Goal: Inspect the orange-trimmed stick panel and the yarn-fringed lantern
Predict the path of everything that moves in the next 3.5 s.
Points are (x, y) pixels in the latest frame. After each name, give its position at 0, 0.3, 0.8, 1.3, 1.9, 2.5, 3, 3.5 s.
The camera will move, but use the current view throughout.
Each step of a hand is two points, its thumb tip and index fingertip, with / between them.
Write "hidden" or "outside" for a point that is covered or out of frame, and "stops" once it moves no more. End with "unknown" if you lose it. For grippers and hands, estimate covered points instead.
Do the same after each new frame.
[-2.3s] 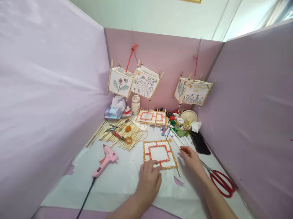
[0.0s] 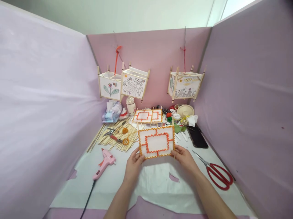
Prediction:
orange-trimmed stick panel: (157, 142) (156, 144) (158, 146) (156, 150) (157, 152) (159, 155) (157, 156) (156, 156)
left hand: (145, 155)/(141, 146) (144, 157)/(143, 151) (145, 161)/(145, 155) (144, 164)/(147, 151) (145, 168)/(147, 151) (147, 170)/(150, 153) (145, 163)/(148, 150) (144, 160)/(142, 147)
right hand: (171, 151)/(169, 146) (170, 153)/(167, 150) (174, 155)/(169, 149) (174, 158)/(166, 151) (175, 159)/(165, 150) (175, 153)/(170, 143) (175, 152)/(169, 144) (173, 154)/(168, 144)

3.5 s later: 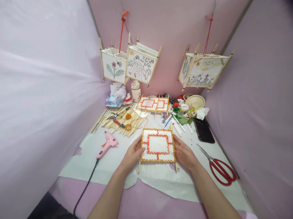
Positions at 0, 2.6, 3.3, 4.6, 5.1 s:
pink hot glue gun: (108, 144) (108, 144) (109, 144) (102, 142) (102, 142)
left hand: (145, 147)/(144, 134) (138, 175)/(139, 163) (100, 160)/(103, 154) (148, 148)/(144, 138) (142, 143)/(138, 136)
right hand: (176, 144)/(171, 134) (171, 148)/(170, 147) (170, 147)/(168, 147) (175, 144)/(177, 138) (183, 141)/(183, 136)

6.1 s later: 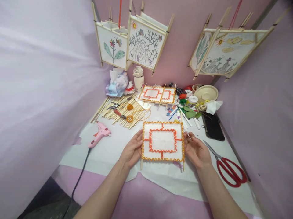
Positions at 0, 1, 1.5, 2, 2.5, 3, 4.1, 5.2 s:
orange-trimmed stick panel: (163, 141) (166, 146) (166, 146) (166, 146) (166, 146) (166, 146) (165, 146) (161, 143)
left hand: (144, 140)/(143, 131) (147, 144)/(146, 134) (147, 144)/(147, 134) (147, 144)/(147, 135) (147, 144)/(147, 134) (146, 143)/(147, 134) (146, 143)/(147, 134) (135, 135)/(134, 135)

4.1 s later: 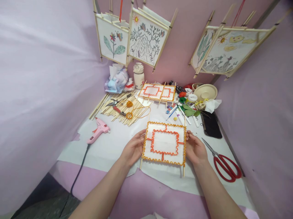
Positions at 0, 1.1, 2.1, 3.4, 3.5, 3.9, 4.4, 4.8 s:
left hand: (145, 139)/(147, 131) (135, 132)/(134, 132) (157, 149)/(157, 151) (155, 146)/(154, 149) (155, 146)/(154, 148) (156, 149)/(156, 151) (156, 146)/(154, 149) (157, 148)/(154, 150)
right hand: (189, 136)/(189, 132) (186, 135)/(189, 132) (158, 150)/(159, 151) (161, 149)/(160, 151) (160, 149)/(158, 152) (159, 151)/(159, 155) (161, 150)/(161, 160) (157, 150)/(156, 157)

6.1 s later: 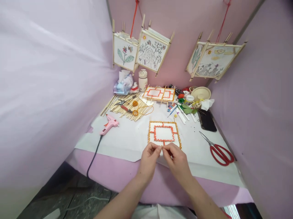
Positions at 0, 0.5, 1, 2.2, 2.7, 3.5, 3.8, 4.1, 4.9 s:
left hand: (162, 147)/(159, 151) (159, 189)/(154, 191) (163, 214)/(158, 214) outside outside outside outside outside (145, 216)/outside
right hand: (164, 149)/(162, 153) (205, 178)/(207, 185) outside/(254, 214) outside outside outside outside outside outside

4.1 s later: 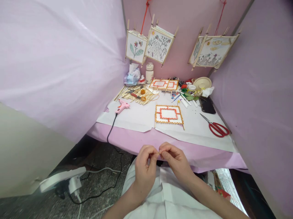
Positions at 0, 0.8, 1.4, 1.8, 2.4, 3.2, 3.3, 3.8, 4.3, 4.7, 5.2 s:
left hand: (156, 153)/(157, 157) (155, 152)/(156, 155) (157, 148)/(158, 151) (157, 147)/(158, 155) (159, 149)/(162, 150) (157, 148)/(158, 150) (155, 146)/(156, 147) (162, 150)/(162, 149) (161, 148)/(161, 152) (161, 147)/(162, 150) (115, 134)/(137, 126)
right hand: (162, 152)/(161, 155) (161, 152)/(159, 155) (170, 140)/(166, 143) (170, 141)/(166, 143) (165, 147)/(166, 145) (164, 147)/(165, 144) (164, 147)/(164, 144) (165, 149)/(162, 150) (166, 149)/(164, 150) (167, 148)/(163, 150) (157, 146)/(160, 158)

